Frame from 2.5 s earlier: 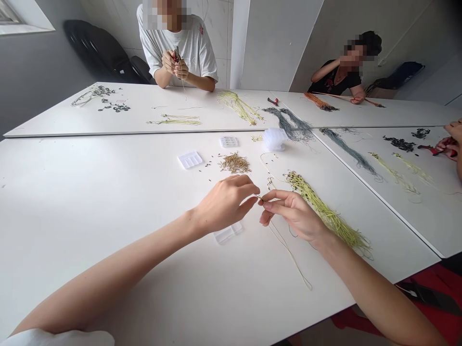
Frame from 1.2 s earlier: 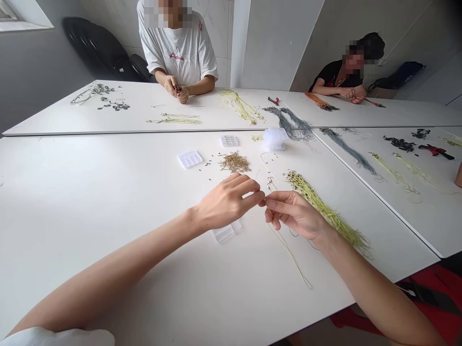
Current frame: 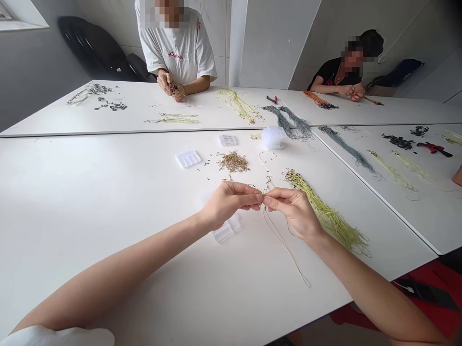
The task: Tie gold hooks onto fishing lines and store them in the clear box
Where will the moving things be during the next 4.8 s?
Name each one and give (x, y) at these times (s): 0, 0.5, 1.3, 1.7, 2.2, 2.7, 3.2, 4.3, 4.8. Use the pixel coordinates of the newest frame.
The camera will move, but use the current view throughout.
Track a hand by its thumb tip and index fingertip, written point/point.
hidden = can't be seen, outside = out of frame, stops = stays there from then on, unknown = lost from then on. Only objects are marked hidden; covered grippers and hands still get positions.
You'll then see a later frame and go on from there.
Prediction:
left hand: (264, 198)/(265, 201) (262, 196)/(265, 200) (265, 195)/(269, 193) (265, 196)/(267, 195) (264, 199)/(269, 191) (267, 199)/(271, 208) (267, 201)/(270, 211) (267, 199)/(262, 214) (266, 199)/(266, 211)
right hand: (263, 200)/(264, 204) (262, 199)/(258, 200) (268, 194)/(270, 199) (268, 194)/(269, 199) (268, 193)/(269, 197) stops

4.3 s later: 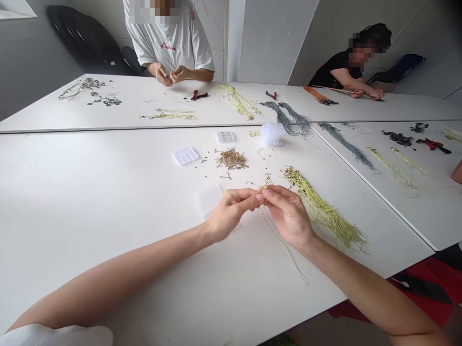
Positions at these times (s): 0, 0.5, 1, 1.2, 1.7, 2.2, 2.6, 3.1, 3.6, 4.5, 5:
left hand: (265, 198)/(260, 213) (264, 198)/(264, 210) (264, 196)/(259, 212) (263, 194)/(254, 212) (264, 197)/(266, 207) (259, 188)/(256, 195) (265, 196)/(265, 200) (261, 188)/(264, 195) (268, 201)/(269, 211) (263, 195)/(264, 201) (267, 200)/(265, 212)
right hand: (267, 192)/(264, 194) (267, 193)/(266, 193) (268, 192)/(267, 192) (267, 192)/(265, 189) (276, 182)/(275, 182) (274, 185)/(276, 187) (265, 199)/(263, 198) (270, 191)/(268, 194) stops

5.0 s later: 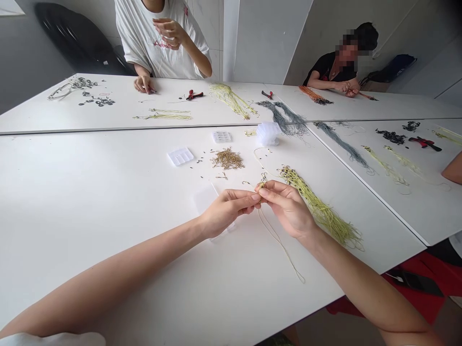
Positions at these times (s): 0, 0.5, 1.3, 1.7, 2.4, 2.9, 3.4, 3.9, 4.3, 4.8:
yellow-green fishing line with hooks: (258, 190) (257, 190) (258, 189) (255, 199) (213, 265) (194, 279) (194, 275) (199, 265) (196, 262) (195, 263)
left hand: (262, 200)/(259, 212) (258, 196)/(252, 212) (257, 197)/(259, 209) (254, 202)/(258, 190) (208, 274)/(223, 259) (191, 287)/(207, 276) (192, 280)/(205, 282) (185, 270)/(201, 271) (188, 268)/(200, 273) (195, 273)/(205, 260)
right hand: (262, 191)/(260, 194) (260, 192)/(259, 193) (258, 193)/(256, 193) (256, 202)/(255, 206) (212, 274)/(208, 275) (194, 286)/(207, 256) (192, 279)/(203, 256) (199, 257)/(205, 286) (199, 263)/(208, 278) (202, 258)/(213, 272)

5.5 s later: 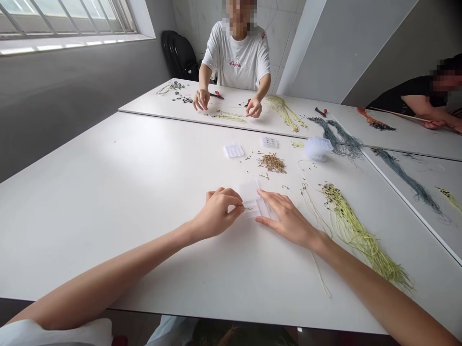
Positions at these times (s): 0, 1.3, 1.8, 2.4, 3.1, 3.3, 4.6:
yellow-green fishing line with hooks: (247, 209) (260, 206) (260, 210) stops
clear compartment box with open lid: (253, 201) (257, 209) (256, 211) stops
left hand: (243, 208)/(243, 218) (257, 208)/(253, 219) (258, 209)/(254, 220) (257, 210)/(252, 222) (254, 211)/(254, 218) (256, 210)/(255, 218) (258, 223)/(259, 217)
right hand: (259, 217)/(256, 191) (266, 217)/(259, 207) (267, 210)/(262, 217) stops

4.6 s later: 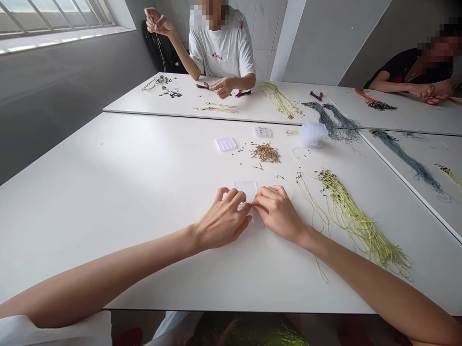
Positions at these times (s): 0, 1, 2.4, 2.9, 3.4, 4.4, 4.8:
left hand: (250, 216)/(252, 210) (252, 218)/(251, 213) (247, 218)/(254, 209) (251, 221)/(254, 206) (244, 205)/(253, 195) (229, 185)/(234, 179) (229, 185)/(234, 179)
right hand: (257, 203)/(254, 210) (263, 212)/(251, 212) (262, 211)/(251, 208) (261, 210)/(251, 208) (295, 174)/(293, 175) (305, 172)/(304, 175) (294, 171)/(293, 173)

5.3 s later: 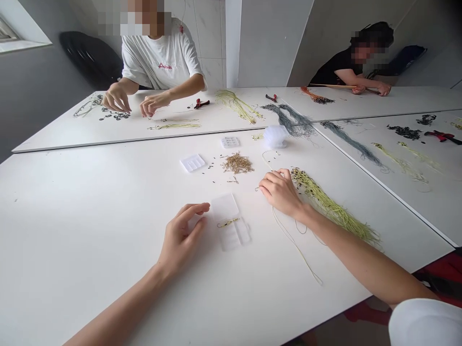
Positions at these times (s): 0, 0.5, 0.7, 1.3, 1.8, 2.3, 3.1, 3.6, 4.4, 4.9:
yellow-green fishing line with hooks: (291, 240) (290, 233) (290, 233) (286, 240) (288, 240) (278, 203) (276, 198) (268, 200) (253, 211) (252, 210)
left hand: (204, 219)/(210, 210) (205, 219)/(211, 210) (205, 219)/(211, 210) (209, 219)/(216, 213) (266, 207)/(272, 191) (266, 265)/(263, 283) (233, 181)/(232, 188) (235, 178)/(234, 186) (232, 184)/(235, 177) (232, 186)/(236, 185)
right hand: (262, 186)/(261, 192) (263, 185)/(261, 189) (264, 184)/(262, 188) (268, 197)/(265, 198) (278, 196)/(277, 199) (316, 151)/(321, 152) (295, 177)/(296, 179) (282, 185)/(282, 189) (261, 209)/(261, 211) (253, 201)/(252, 204)

